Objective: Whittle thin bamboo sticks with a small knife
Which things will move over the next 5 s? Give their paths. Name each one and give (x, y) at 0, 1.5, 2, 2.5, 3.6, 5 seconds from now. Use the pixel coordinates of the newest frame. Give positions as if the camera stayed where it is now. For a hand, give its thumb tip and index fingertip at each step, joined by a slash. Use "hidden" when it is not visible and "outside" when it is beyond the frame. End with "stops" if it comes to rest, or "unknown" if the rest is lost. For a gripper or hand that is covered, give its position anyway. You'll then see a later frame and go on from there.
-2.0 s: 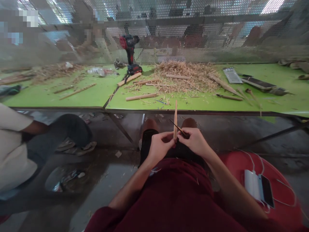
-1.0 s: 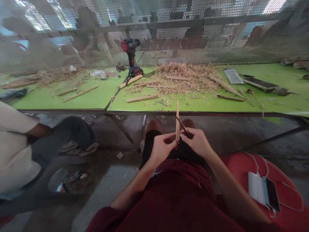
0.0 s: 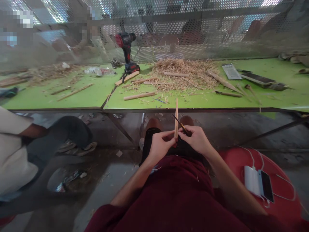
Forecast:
thin bamboo stick: (176, 121) (174, 120) (178, 122) (183, 118) (179, 118) (180, 115)
small carving knife: (183, 127) (182, 138) (183, 135) (187, 126) (183, 131) (182, 132)
right hand: (178, 133)/(178, 136) (187, 141)/(182, 140) (186, 138)/(182, 136) (193, 128)/(188, 126) (188, 134)/(182, 131) (185, 135)/(180, 131)

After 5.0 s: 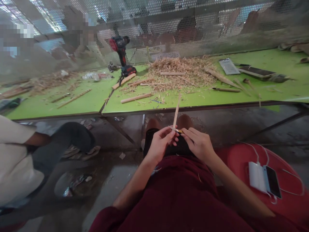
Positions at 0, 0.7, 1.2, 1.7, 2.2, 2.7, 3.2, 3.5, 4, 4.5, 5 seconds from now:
thin bamboo stick: (176, 115) (176, 115) (179, 118) (180, 118) (179, 116) (177, 116) (180, 121) (180, 118) (181, 119) (181, 116) (176, 114)
small carving knife: (180, 131) (177, 128) (196, 112) (180, 125) (178, 130) (178, 128) (205, 113) (180, 132) (186, 117) (183, 131) (178, 128)
left hand: (177, 131)/(178, 127) (175, 130)/(174, 134) (177, 134)/(178, 131) (177, 133)/(177, 132) (177, 133)/(177, 136) (175, 134)/(176, 131) (178, 137)/(180, 133) (179, 134)/(180, 133) (182, 135)/(184, 132) (181, 133)/(181, 132) (174, 133)/(174, 136)
right hand: (183, 134)/(178, 131) (181, 129)/(177, 127) (199, 114)/(194, 111) (184, 128)/(181, 127) (183, 131)/(181, 130) (182, 128)/(180, 127) (206, 117)/(197, 114) (184, 134)/(179, 132) (191, 119)/(187, 118) (186, 133)/(181, 131) (181, 128)/(179, 128)

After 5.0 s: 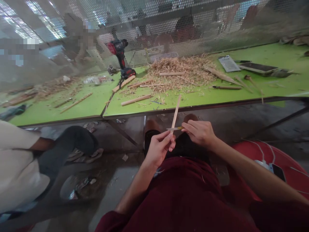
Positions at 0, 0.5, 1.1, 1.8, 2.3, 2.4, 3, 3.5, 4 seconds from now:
thin bamboo stick: (176, 115) (174, 116) (175, 116) (176, 124) (174, 121) (173, 123) (174, 119) (178, 126) (183, 135)
small carving knife: (179, 128) (178, 127) (178, 126) (222, 84) (174, 134) (175, 131) (178, 132) (202, 106) (194, 115)
left hand: (175, 134)/(175, 137) (173, 135)/(174, 135) (172, 135)/(173, 133) (172, 141)/(175, 138) (170, 138)/(173, 140) (170, 138)/(174, 138) (170, 139)/(175, 138) (172, 145)/(177, 141) (177, 152)/(185, 151)
right hand: (182, 128)/(180, 128) (182, 126)/(180, 126) (181, 125)/(182, 123) (222, 85)/(218, 85) (179, 134)/(178, 133) (179, 131)/(179, 129) (183, 131)/(181, 129) (201, 104)/(198, 110) (185, 121)/(186, 123)

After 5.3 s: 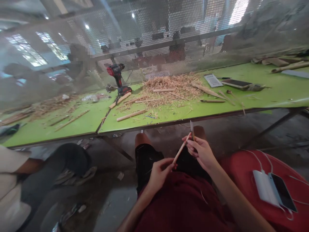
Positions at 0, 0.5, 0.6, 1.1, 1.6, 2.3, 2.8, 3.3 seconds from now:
thin bamboo stick: (181, 150) (175, 149) (173, 151) (172, 151) (175, 152) (163, 156) (166, 155) (155, 144)
small carving knife: (193, 134) (185, 134) (183, 137) (185, 140) (191, 144) (176, 152) (180, 153) (176, 144)
left hand: (177, 163)/(177, 160) (171, 166)/(170, 163) (171, 168)/(170, 165) (167, 165)/(167, 164) (166, 161)/(168, 159) (152, 162)/(153, 159) (155, 161)/(157, 157) (157, 158)/(159, 157)
right hand: (186, 139)/(184, 140) (177, 139)/(176, 140) (176, 139)/(175, 142) (176, 141)/(175, 142) (180, 146)/(179, 146) (170, 154)/(168, 155) (172, 153)/(172, 154) (174, 149)/(171, 146)

